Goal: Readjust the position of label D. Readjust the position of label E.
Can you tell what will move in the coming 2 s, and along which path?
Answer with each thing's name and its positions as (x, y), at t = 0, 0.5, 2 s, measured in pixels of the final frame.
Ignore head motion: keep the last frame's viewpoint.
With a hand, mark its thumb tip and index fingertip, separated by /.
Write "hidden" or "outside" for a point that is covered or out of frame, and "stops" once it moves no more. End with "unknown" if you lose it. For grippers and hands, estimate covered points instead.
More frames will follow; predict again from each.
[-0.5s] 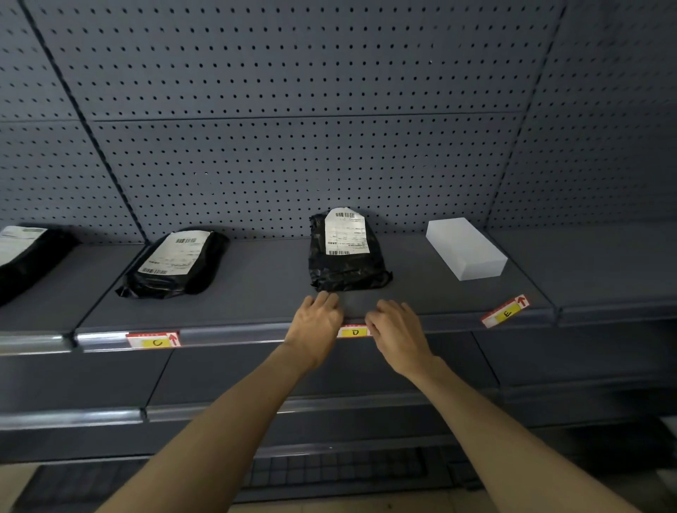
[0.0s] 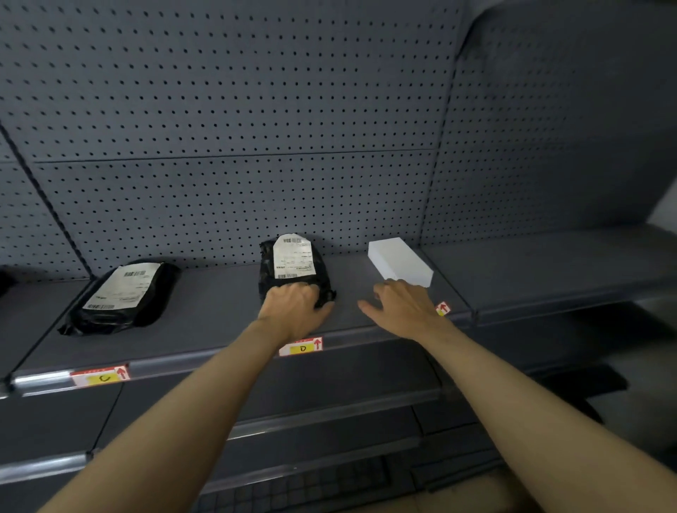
left hand: (333, 297)/(313, 299) (415, 292)/(389, 295) (408, 285)/(401, 293)
right hand: (360, 299)/(382, 304) (446, 285)/(462, 291) (473, 292)/(469, 291)

